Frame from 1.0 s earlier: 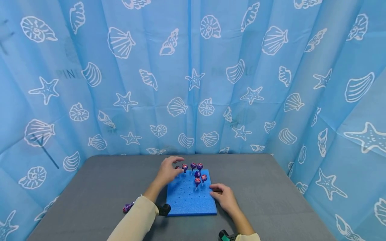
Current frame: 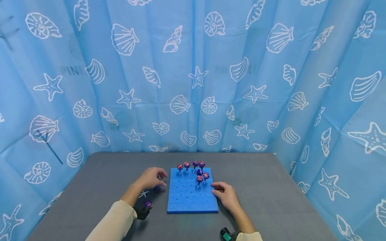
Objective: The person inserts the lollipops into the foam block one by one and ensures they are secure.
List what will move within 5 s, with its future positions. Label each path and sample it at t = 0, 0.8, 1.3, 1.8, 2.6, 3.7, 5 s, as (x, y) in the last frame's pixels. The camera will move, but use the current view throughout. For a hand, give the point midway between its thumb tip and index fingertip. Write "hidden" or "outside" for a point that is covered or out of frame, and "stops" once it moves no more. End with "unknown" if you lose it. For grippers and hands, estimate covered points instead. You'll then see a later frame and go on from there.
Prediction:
purple wrapped lollipop: (157, 189) (157, 189) (159, 188) (160, 183) (168, 167) (175, 176) (176, 178)
left hand: (170, 181) (167, 189) (166, 189) (168, 184) (175, 168) (181, 175) (178, 178)

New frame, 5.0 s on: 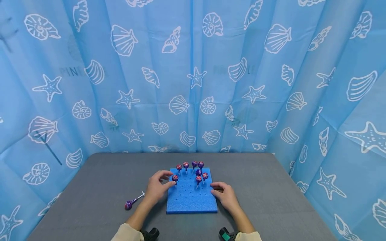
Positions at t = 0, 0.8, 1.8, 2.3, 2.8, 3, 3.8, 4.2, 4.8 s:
purple wrapped lollipop: (128, 205) hidden (129, 203) (129, 203) (129, 202) (128, 200) (138, 190) (144, 189) (155, 191)
left hand: (177, 178) (163, 184) (139, 199) (137, 202) (136, 202) (135, 200) (143, 189) (150, 188) (161, 190)

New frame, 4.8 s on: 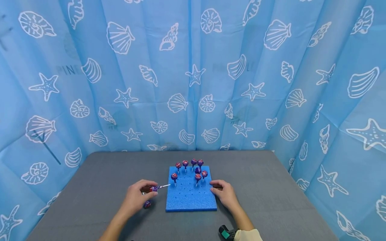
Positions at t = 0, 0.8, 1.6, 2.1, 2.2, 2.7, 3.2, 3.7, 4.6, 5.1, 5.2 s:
purple wrapped lollipop: (154, 189) (162, 193) (171, 187) (174, 190) stops
left hand: (160, 189) (169, 193) (176, 187) (180, 189) (179, 189) (176, 191) (168, 199) (165, 202) (158, 205) stops

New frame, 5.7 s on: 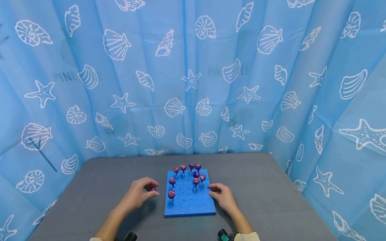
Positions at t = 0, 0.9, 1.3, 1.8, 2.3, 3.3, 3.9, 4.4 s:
purple wrapped lollipop: (153, 190) (166, 171) (175, 171) (181, 176) (185, 181) (185, 184) stops
left hand: (163, 190) (173, 170) (182, 171) (188, 176) (193, 182) (193, 185) (194, 186) unknown

